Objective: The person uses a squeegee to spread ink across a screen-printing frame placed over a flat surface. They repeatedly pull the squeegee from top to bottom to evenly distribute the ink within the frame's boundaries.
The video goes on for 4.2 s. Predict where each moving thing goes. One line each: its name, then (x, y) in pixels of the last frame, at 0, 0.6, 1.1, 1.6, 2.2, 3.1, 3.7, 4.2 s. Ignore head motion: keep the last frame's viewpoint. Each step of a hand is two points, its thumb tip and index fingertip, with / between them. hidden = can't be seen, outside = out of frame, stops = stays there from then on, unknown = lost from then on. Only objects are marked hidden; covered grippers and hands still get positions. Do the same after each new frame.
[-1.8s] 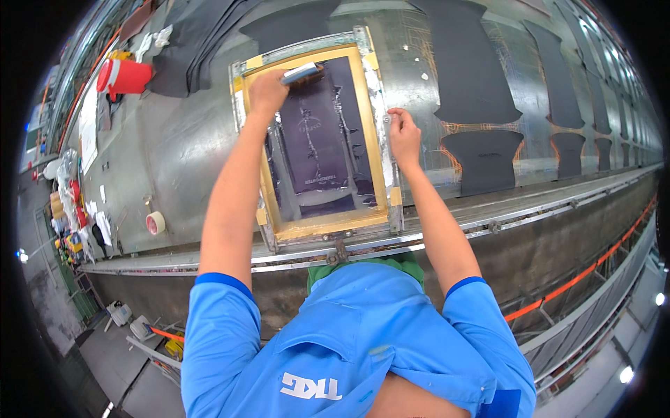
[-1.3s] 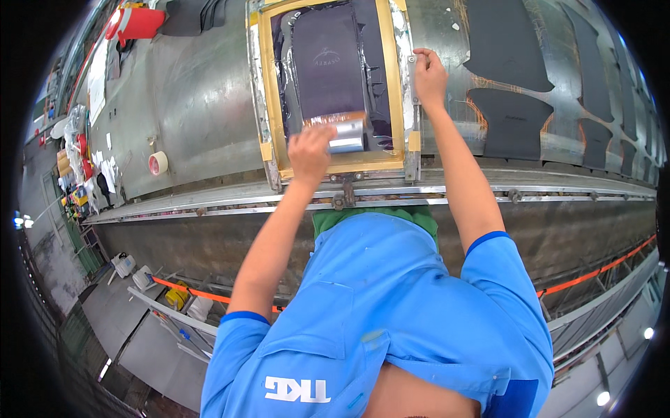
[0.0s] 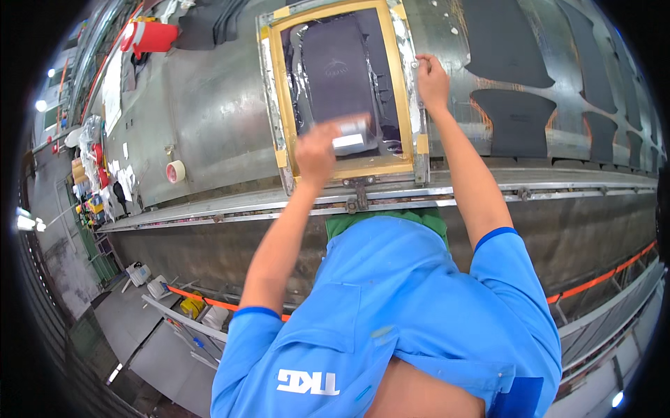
metal squeegee with orange blade: (344, 135) (333, 37) (353, 171) (318, 114) (348, 27) (302, 84) (336, 196) (291, 38)
left hand: (324, 140)/(336, 132) (314, 39)/(319, 33) (337, 177)/(347, 166) (297, 132)/(310, 116) (327, 26)/(345, 24) (281, 86)/(290, 78) (323, 206)/(331, 195) (270, 52)/(281, 38)

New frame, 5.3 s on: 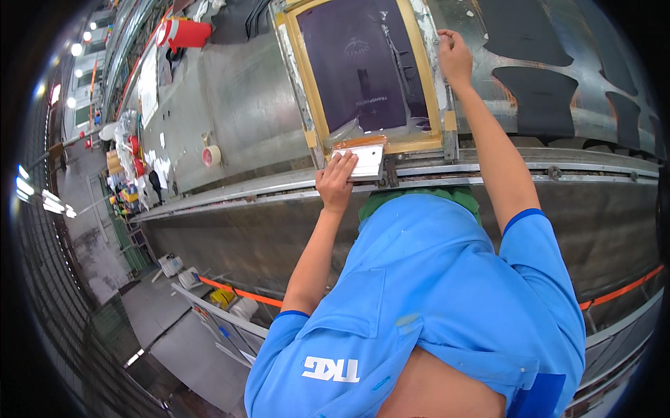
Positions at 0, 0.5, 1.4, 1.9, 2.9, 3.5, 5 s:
metal squeegee with orange blade: (360, 159) (335, 65) (345, 137) (357, 132) (381, 140) (368, 115) (321, 123)
left hand: (344, 171)/(355, 156) (314, 78)/(323, 66) (329, 156)/(337, 137) (334, 148)/(348, 132) (361, 151)/(368, 135) (353, 113)/(359, 106) (323, 133)/(314, 131)

